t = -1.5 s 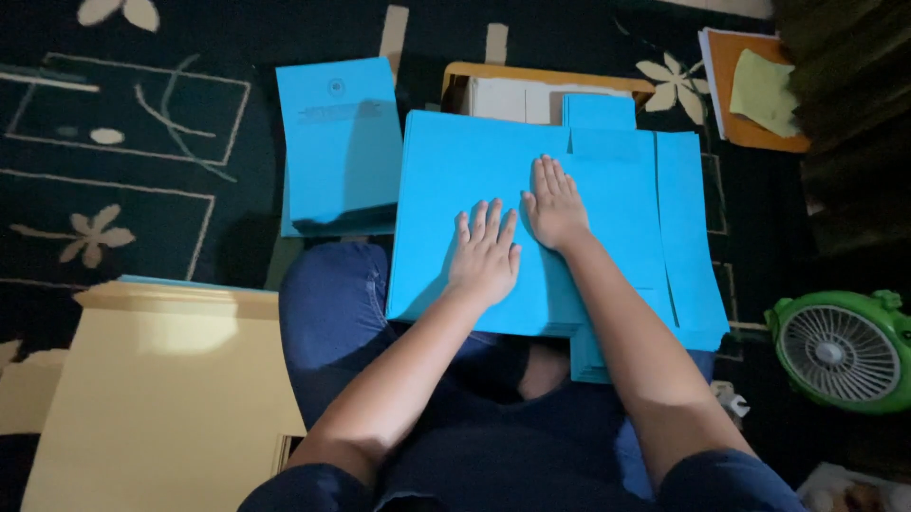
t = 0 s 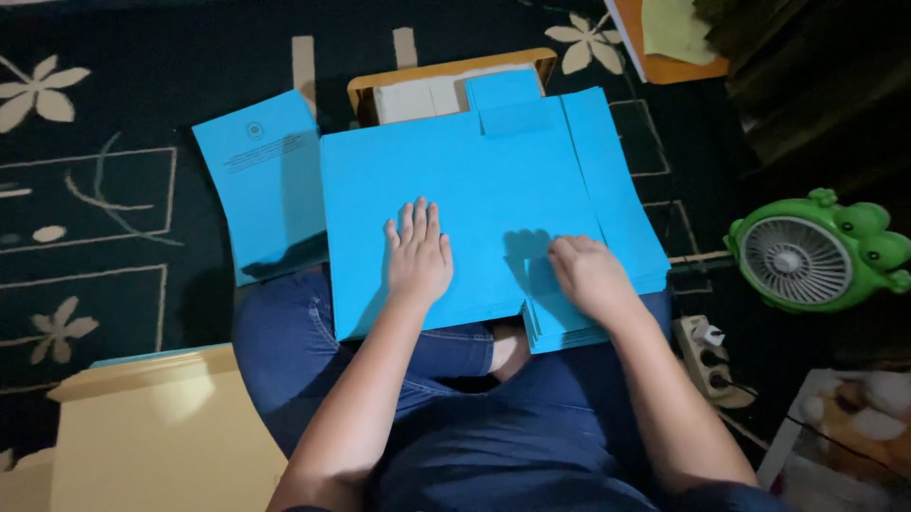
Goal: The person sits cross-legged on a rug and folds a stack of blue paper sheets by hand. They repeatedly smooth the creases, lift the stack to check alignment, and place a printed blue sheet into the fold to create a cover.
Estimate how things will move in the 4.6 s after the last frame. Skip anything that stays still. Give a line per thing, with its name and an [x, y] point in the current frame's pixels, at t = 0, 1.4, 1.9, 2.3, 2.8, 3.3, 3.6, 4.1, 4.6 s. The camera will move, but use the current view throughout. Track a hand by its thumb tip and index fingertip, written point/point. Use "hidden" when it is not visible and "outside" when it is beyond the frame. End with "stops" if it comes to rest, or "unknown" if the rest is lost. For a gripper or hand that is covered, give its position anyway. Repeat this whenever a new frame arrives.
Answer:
left hand: [445, 236]/[434, 208] [483, 244]/[480, 211] [481, 242]/[477, 210] [480, 241]/[477, 211] [482, 241]/[478, 211] [481, 241]/[478, 210] [483, 240]/[479, 211] [501, 199]/[482, 166] [499, 197]/[481, 165]
right hand: [552, 260]/[555, 259] [486, 260]/[497, 221] [500, 250]/[506, 213] [525, 242]/[535, 210] [612, 256]/[623, 222] [656, 249]/[652, 220] [594, 234]/[605, 203] [561, 242]/[594, 195] [551, 145]/[570, 116]

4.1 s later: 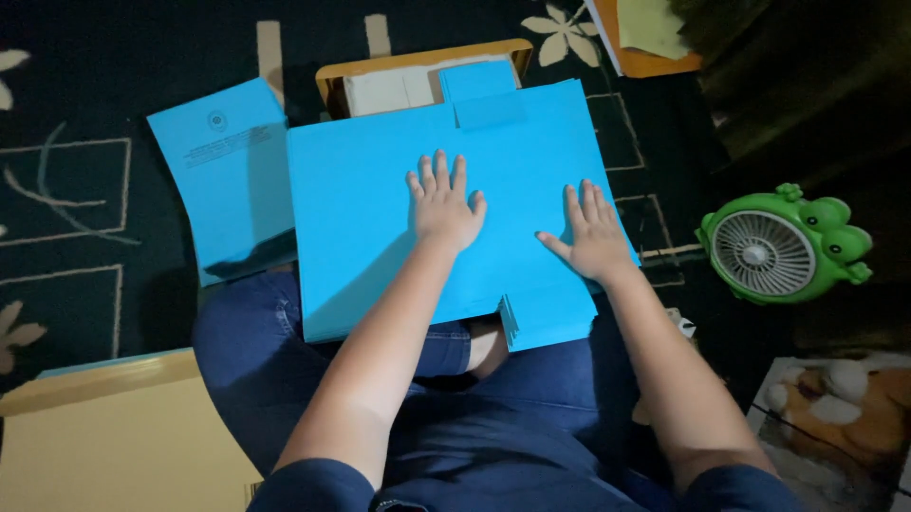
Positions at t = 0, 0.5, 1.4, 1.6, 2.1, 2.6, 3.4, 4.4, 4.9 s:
right hand: [538, 238]/[570, 191] [528, 139]/[547, 110] [522, 137]/[549, 106] [523, 118]/[545, 94] [555, 211]/[574, 178] [529, 238]/[570, 190] [447, 133]/[464, 97] [456, 134]/[460, 101] [467, 122]/[493, 93]

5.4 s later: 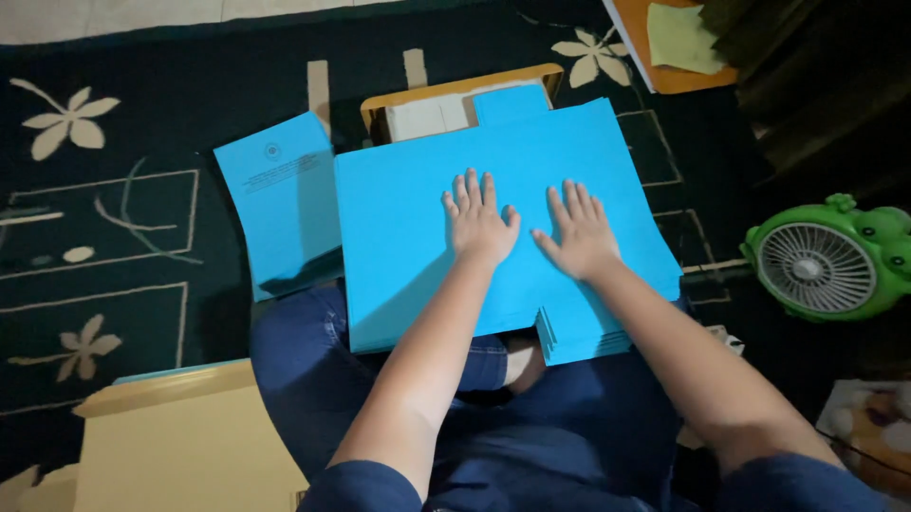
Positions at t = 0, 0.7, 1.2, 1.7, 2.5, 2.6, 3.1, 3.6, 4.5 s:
left hand: [508, 209]/[487, 178] [506, 208]/[485, 178] [507, 205]/[482, 173] [514, 242]/[495, 207] [485, 272]/[470, 237] [486, 273]/[469, 236] [474, 272]/[458, 234] [485, 259]/[447, 229] [498, 250]/[484, 216]
right hand: [531, 234]/[551, 192] [493, 165]/[498, 132] [506, 133]/[530, 105] [530, 211]/[557, 183] [471, 203]/[460, 172] [457, 175]/[452, 147] [463, 201]/[461, 170] [512, 308]/[524, 266] [579, 199]/[615, 173]

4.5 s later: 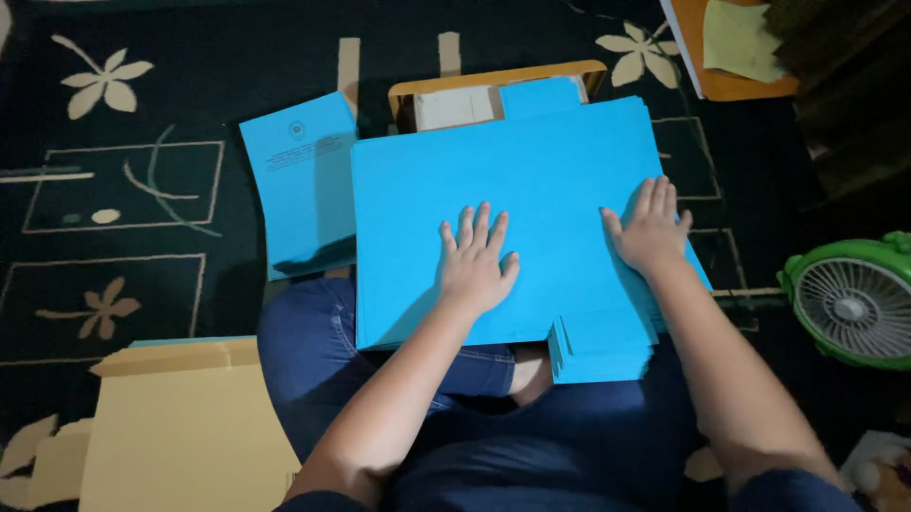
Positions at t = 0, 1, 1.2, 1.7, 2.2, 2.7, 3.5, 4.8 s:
left hand: [513, 257]/[503, 219] [381, 217]/[358, 223] [378, 215]/[355, 220] [439, 350]/[436, 299] [437, 330]/[429, 316] [426, 330]/[415, 317] [376, 197]/[351, 208] [555, 178]/[563, 160]
right hand: [606, 210]/[648, 185] [635, 200]/[671, 205] [624, 193]/[655, 206] [460, 152]/[465, 125] [440, 147]/[455, 143] [441, 149]/[457, 143] [647, 201]/[656, 208] [670, 313]/[688, 249]

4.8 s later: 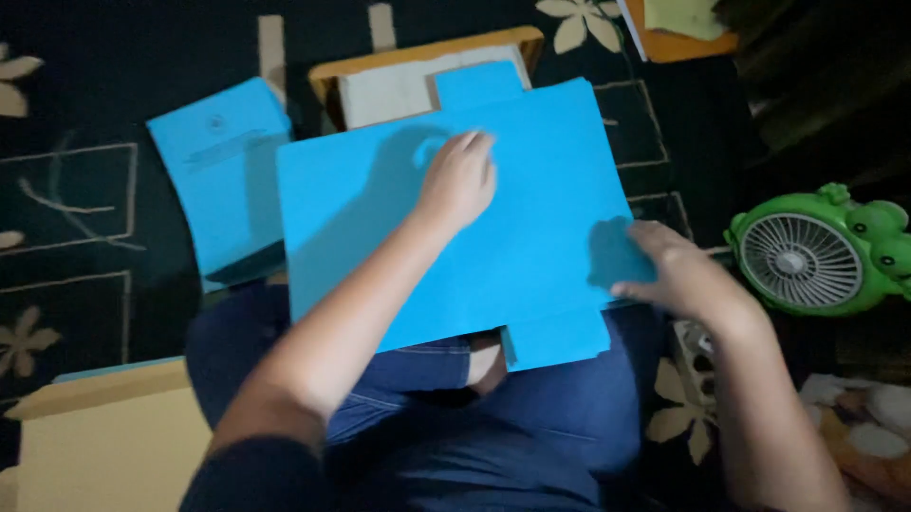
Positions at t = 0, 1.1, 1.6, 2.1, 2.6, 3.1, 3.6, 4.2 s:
stack of blue folder sheets with flaps: [455, 223] [460, 222] [461, 224] [467, 222] [461, 223] [441, 229] [429, 230] [429, 230]
left hand: [487, 161]/[494, 141] [559, 88]/[558, 101] [564, 91]/[561, 94] [273, 211]/[253, 205] [295, 207]/[287, 217] [310, 222]/[300, 223] [238, 221]/[236, 221] [169, 265]/[182, 267]
right hand: [617, 293]/[630, 223] [618, 307]/[597, 240] [613, 300]/[595, 247] [659, 184]/[649, 176] [607, 177]/[614, 202] [478, 229]/[469, 188] [360, 233]/[386, 223] [277, 245]/[290, 236]

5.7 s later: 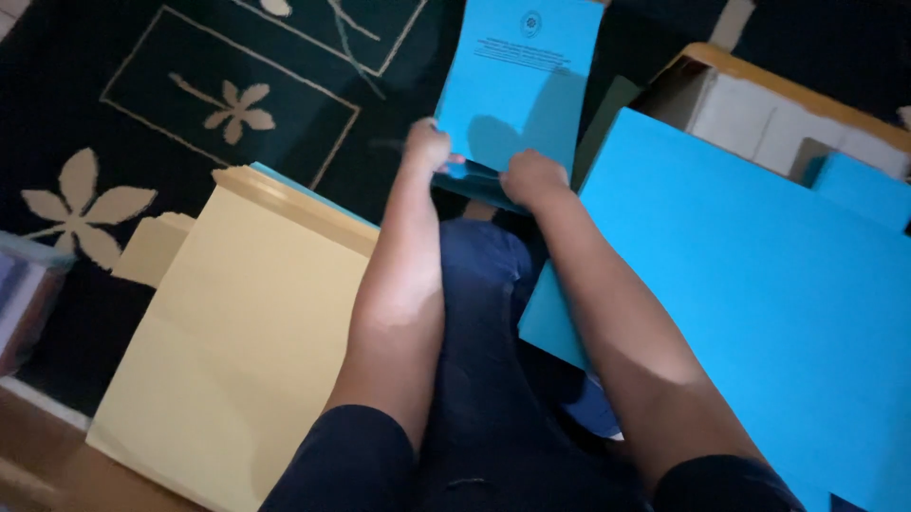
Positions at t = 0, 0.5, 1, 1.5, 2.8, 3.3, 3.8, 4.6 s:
printed blue cover sheet: [517, 85] [725, 93] [857, 336] [848, 354] [846, 355] [842, 347] [850, 353] [868, 357]
left hand: [445, 140]/[444, 129] [586, 174]/[586, 149] [727, 334]/[740, 307] [746, 390]/[771, 320] [742, 395]/[763, 320] [734, 394]/[759, 318] stops
right hand: [504, 175]/[520, 175] [866, 231]/[842, 193] outside [898, 443]/outside [901, 453]/outside [901, 461]/outside outside/[895, 492] outside

